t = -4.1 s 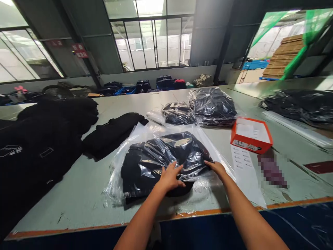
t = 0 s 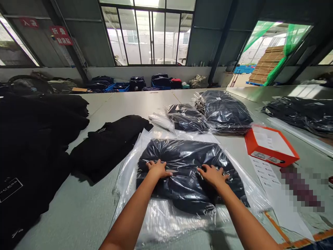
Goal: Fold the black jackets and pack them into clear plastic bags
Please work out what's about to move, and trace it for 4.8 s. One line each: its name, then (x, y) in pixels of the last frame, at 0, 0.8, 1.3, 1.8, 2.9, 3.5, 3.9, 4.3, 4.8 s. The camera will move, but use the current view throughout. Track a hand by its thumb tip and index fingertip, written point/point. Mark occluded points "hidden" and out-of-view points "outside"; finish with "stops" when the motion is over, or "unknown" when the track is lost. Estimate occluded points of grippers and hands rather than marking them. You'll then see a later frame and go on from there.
white sheet of label stickers: (277, 194) (277, 194) (277, 194) (277, 194) (277, 194) (277, 194) (277, 194) (277, 194) (280, 204)
left hand: (173, 172)/(165, 162) (169, 158)/(166, 150) (168, 159)/(165, 151) (206, 172)/(202, 160) (258, 190)/(255, 180) (273, 209)/(263, 191) (276, 215)/(264, 190) (283, 226)/(267, 192) (275, 201)/(270, 198)
right hand: (196, 168)/(203, 166) (177, 161)/(180, 152) (182, 156)/(183, 148) (209, 162)/(211, 154) (278, 194)/(283, 190) (276, 201)/(278, 193) (277, 209)/(279, 200) (279, 211)/(280, 200) (282, 202)/(282, 197)

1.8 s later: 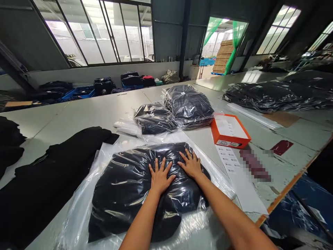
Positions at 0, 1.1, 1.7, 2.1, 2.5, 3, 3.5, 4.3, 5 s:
white sheet of label stickers: (239, 178) (239, 178) (239, 178) (239, 178) (239, 178) (240, 185) (239, 185) (238, 179) (240, 183)
small white label sticker: hidden hidden hidden hidden hidden hidden hidden (238, 166) (244, 175)
left hand: (175, 175)/(172, 162) (223, 178)/(220, 169) (237, 192)/(228, 176) (240, 197)/(228, 175) (245, 206)/(231, 176) (238, 183)/(234, 181) (236, 176)/(232, 173) (240, 167)/(235, 161) (229, 172)/(227, 166)
right hand: (179, 162)/(180, 152) (239, 176)/(242, 170) (239, 183)/(240, 173) (240, 190)/(241, 179) (242, 191)/(242, 180) (243, 181)/(243, 175) (240, 176)/(238, 168) (243, 167)/(240, 166) (249, 177)/(248, 176)

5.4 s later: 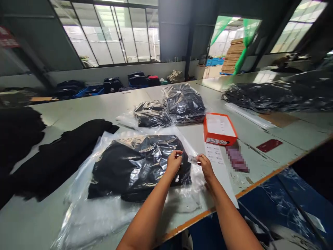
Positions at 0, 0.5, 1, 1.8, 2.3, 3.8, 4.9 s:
small white label sticker: (193, 160) (157, 155) (146, 158) (146, 160) (146, 159) hidden (146, 160)
left hand: (181, 157)/(182, 153) (143, 170)/(142, 159) (135, 165)/(138, 156) (140, 169)/(142, 159) (140, 170)/(143, 161) (126, 149)/(125, 140) (140, 148)/(138, 141)
right hand: (197, 158)/(198, 159) (159, 153)/(159, 154) (150, 151)/(149, 156) (149, 152)/(150, 156) (149, 154)/(150, 153) (126, 149)/(130, 140) (149, 144)/(153, 138)

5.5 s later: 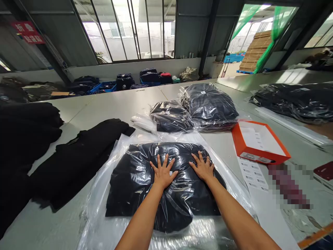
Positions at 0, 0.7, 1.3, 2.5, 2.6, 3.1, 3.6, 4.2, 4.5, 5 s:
black jacket: (166, 184) (166, 184) (166, 184) (164, 160) (163, 161) (170, 218) (168, 197) stops
clear plastic bag: (168, 187) (168, 187) (168, 187) (165, 159) (163, 160) (170, 220) (168, 207) (168, 207) (168, 207) (165, 193)
left hand: (177, 171)/(174, 158) (204, 224)/(199, 190) (204, 220)/(197, 189) (131, 179)/(137, 164) (125, 168)/(134, 155) (151, 171)/(148, 168) (161, 192)/(159, 172) (160, 175)/(157, 165) (151, 175)/(151, 166) (119, 170)/(120, 165)
right hand: (189, 161)/(192, 153) (219, 185)/(223, 187) (220, 194)/(222, 193) (216, 150)/(216, 147) (228, 147)/(228, 144) (225, 163)/(223, 158) (184, 179)/(183, 167) (184, 170)/(185, 161) (174, 169)/(173, 159) (144, 170)/(146, 164)

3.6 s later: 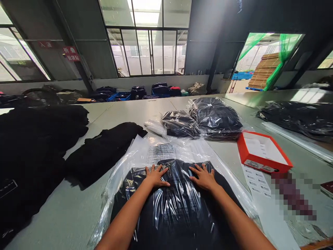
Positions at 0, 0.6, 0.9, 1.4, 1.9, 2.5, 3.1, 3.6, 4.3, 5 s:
clear plastic bag: (174, 201) (174, 201) (174, 201) (173, 187) (170, 179) (165, 174) (163, 172) (164, 171) (163, 171) (165, 175)
left hand: (170, 184)/(168, 169) (169, 171)/(167, 163) (161, 170)/(161, 163) (134, 164)/(135, 160) (132, 159)/(130, 160) (128, 157)/(127, 154) (125, 155)/(121, 154) (126, 156)/(122, 152) (125, 156)/(123, 151) (125, 158)/(124, 155)
right hand: (190, 176)/(190, 167) (190, 170)/(191, 163) (182, 167)/(181, 160) (156, 166)/(157, 162) (134, 160)/(134, 156) (129, 157)/(128, 153) (128, 154)/(128, 154) (126, 155)/(126, 155) (128, 153)/(129, 154) (155, 144)/(155, 145)

